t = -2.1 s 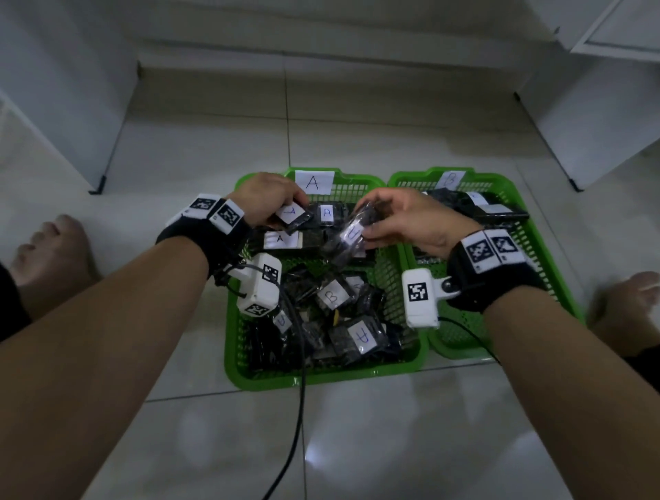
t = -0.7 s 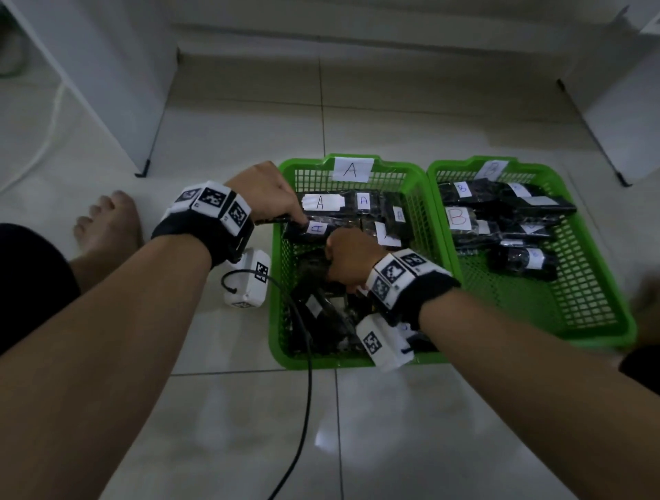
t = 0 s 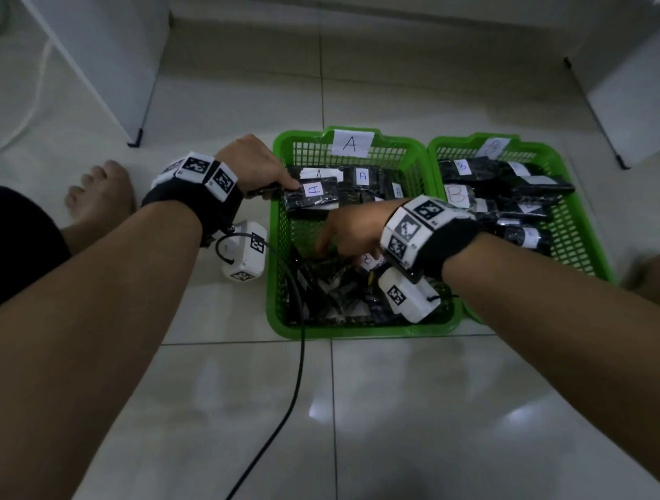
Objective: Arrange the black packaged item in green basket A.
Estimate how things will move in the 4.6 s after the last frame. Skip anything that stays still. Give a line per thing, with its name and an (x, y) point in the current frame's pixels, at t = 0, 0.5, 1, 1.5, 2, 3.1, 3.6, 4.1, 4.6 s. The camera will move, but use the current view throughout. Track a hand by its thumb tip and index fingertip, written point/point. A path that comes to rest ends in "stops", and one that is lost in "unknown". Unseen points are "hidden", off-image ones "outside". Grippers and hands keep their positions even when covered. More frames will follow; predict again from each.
black packet with blue A label: (312, 194) (314, 171) (349, 244) (360, 268) (361, 278) hidden hidden hidden hidden
large flat black packet with A label: hidden (350, 243) (408, 206) (398, 184) (356, 211) (308, 172) (305, 175) (320, 216) (305, 183)
left hand: (301, 183)/(287, 189) (300, 163)/(297, 178) (340, 235)/(324, 238) (352, 270)/(342, 261) (353, 282)/(358, 261) (306, 172)/(301, 163) (302, 175)/(300, 165) (317, 202)/(321, 199) (301, 167)/(314, 160)
right hand: (342, 238)/(315, 248) (354, 231)/(354, 243) (406, 218)/(420, 206) (411, 202)/(402, 200) (376, 217)/(371, 201) (322, 270)/(314, 244) (314, 300)/(300, 259) (377, 264)/(375, 265) (328, 272)/(301, 263)

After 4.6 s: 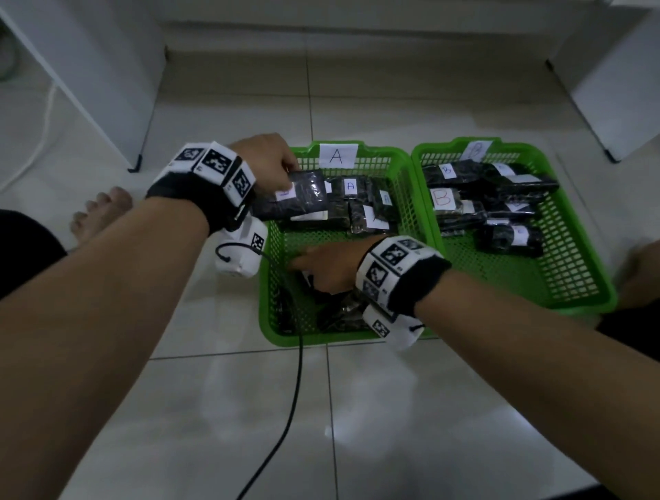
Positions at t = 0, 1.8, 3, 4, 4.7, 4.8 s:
large flat black packet with A label: (292, 196) (334, 256) (334, 246) hidden (298, 250) hidden
black packet with red A label: hidden hidden (391, 242) (382, 243) (337, 232) (328, 234)
small black packet with narrow A label: hidden hidden hidden (435, 244) (392, 232) (377, 238)
left hand: (286, 181)/(299, 174) (296, 264)/(307, 272) (308, 263)/(304, 271) (366, 245)/(350, 263) (313, 199)/(299, 194) (322, 242)/(318, 218)
right hand: (318, 280)/(293, 272) (377, 258)/(374, 251) (388, 234)/(376, 227) (392, 249)/(395, 244) (360, 219)/(367, 227) (344, 229)/(352, 233)

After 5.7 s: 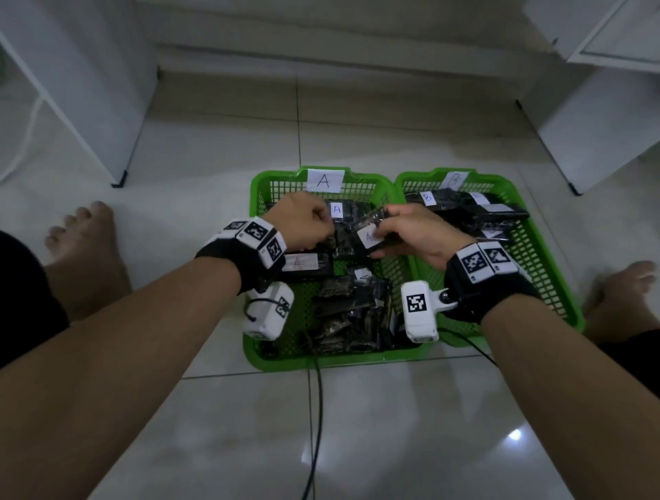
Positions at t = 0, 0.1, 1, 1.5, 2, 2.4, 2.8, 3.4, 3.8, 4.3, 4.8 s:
small black packet with narrow A label: (371, 233) (362, 232) (331, 182) (282, 205) (281, 211) (281, 211) hidden hidden hidden hidden hidden
small square black packet with A label: hidden hidden hidden hidden hidden hidden (316, 238) (303, 215) (319, 206) (300, 191) (306, 185)
small black packet with B label: hidden hidden hidden hidden hidden hidden (328, 303) (355, 252) (346, 236) (345, 219) (336, 212)
left hand: (330, 232)/(328, 234) (350, 228)/(344, 220) (260, 198)/(273, 186) (252, 205)/(265, 196) (324, 265)/(328, 261) (331, 297)/(333, 279) (305, 243)/(314, 232) (323, 199)/(320, 213) (343, 224)/(333, 215) (322, 204)/(325, 198) (328, 196)/(329, 185)
right hand: (371, 237)/(369, 233) (367, 237)/(364, 226) (328, 205)/(339, 171) (286, 222)/(286, 200) (350, 279)/(348, 276) (361, 300)/(355, 280) (348, 308)/(347, 285) (336, 275)/(342, 261) (335, 265)/(347, 231) (352, 201)/(346, 231) (354, 228)/(360, 185)

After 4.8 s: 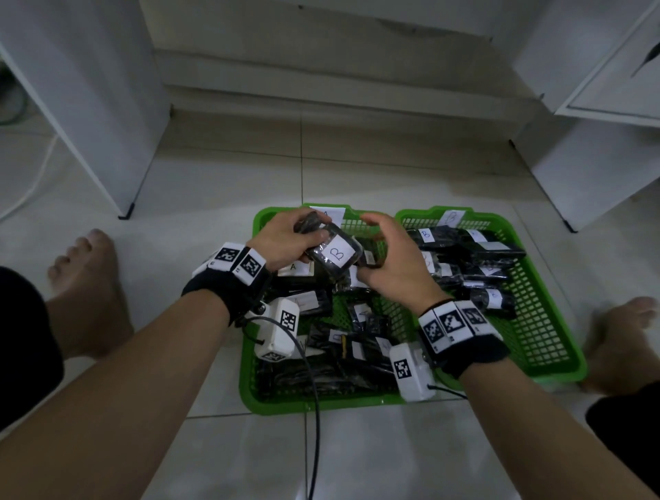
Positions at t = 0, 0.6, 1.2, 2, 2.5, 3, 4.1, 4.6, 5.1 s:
small square black packet with A label: (307, 224) (303, 237) (309, 236) (317, 235) (310, 222) (318, 229) (318, 239) stops
small black packet with B label: (336, 250) (365, 248) (342, 243) stops
oblong black packet with A label: hidden hidden hidden hidden hidden hidden hidden (345, 299) (305, 297)
left hand: (328, 236)/(330, 224) (307, 241)/(302, 230) (291, 278)/(295, 244) (306, 238)/(307, 226) (308, 215)/(294, 197) (300, 222)/(306, 212) (286, 316)/(287, 314) (289, 294)/(305, 292) (299, 315)/(298, 281)
right hand: (353, 267)/(359, 224) (348, 276)/(363, 241) (340, 251)/(348, 236) (318, 270)/(320, 218) (295, 252)/(305, 203) (313, 258)/(317, 220) (334, 339)/(338, 332) (354, 298)/(342, 285) (315, 291)/(312, 285)

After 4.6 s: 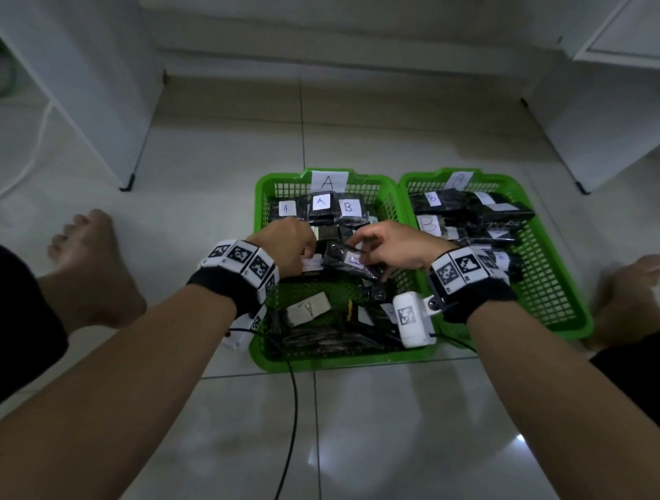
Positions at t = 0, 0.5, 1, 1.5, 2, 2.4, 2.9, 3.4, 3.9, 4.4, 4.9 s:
oblong black packet with A label: (351, 260) (311, 259) (304, 264) (309, 262) stops
small packet covered by white A label: (308, 309) (308, 309) (308, 309) (309, 305) (310, 302) (395, 227) (396, 221) (389, 198) (379, 215) stops
glossy black packet with blue A label: hidden hidden hidden hidden hidden (388, 311) (388, 311) (388, 311) (388, 311) (388, 311) (370, 254)
left hand: (295, 260)/(310, 258) (305, 280)/(303, 247) (302, 271)/(295, 252) (294, 275)/(288, 253) (309, 250)/(303, 245) (337, 242)/(345, 242) (381, 217)/(375, 218) (366, 204)/(367, 197) (343, 244)/(352, 218) (352, 264)/(356, 265) (375, 247)/(374, 245)
right hand: (360, 261)/(347, 250) (320, 256)/(317, 250) (328, 292)/(327, 284) (326, 318)/(324, 312) (324, 290)/(315, 292) (411, 225)/(404, 217) (405, 205)/(403, 194) (374, 230)/(382, 187) (375, 237)/(380, 219) (386, 286)/(379, 278) (390, 243)/(385, 221)

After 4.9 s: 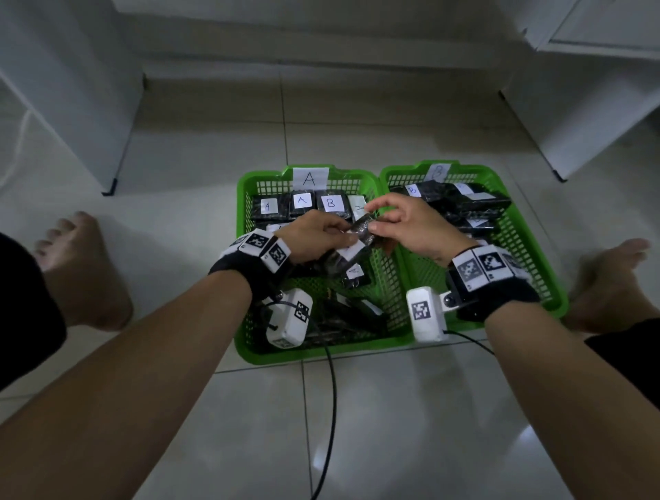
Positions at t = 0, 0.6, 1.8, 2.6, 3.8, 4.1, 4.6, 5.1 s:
glossy black packet with blue A label: (351, 246) (347, 206) (289, 221) (287, 220) (287, 220) (287, 220) (287, 220) hidden
black packet with white label: (356, 274) (356, 274) (356, 274) (357, 275) (314, 175) (305, 189) (285, 197) (282, 199)
left hand: (356, 239)/(355, 238) (349, 211)/(349, 212) (276, 235)/(273, 213) (348, 306)/(333, 293) (317, 240)/(309, 201) (262, 214)/(263, 192) (282, 224)/(280, 199) (304, 237)/(314, 241)
right hand: (370, 234)/(364, 214) (344, 242)/(354, 208) (327, 244)/(323, 230) (374, 272)/(356, 264) (303, 184)/(315, 178) (314, 204)/(307, 183) (313, 211)/(309, 201) (341, 314)/(328, 285)

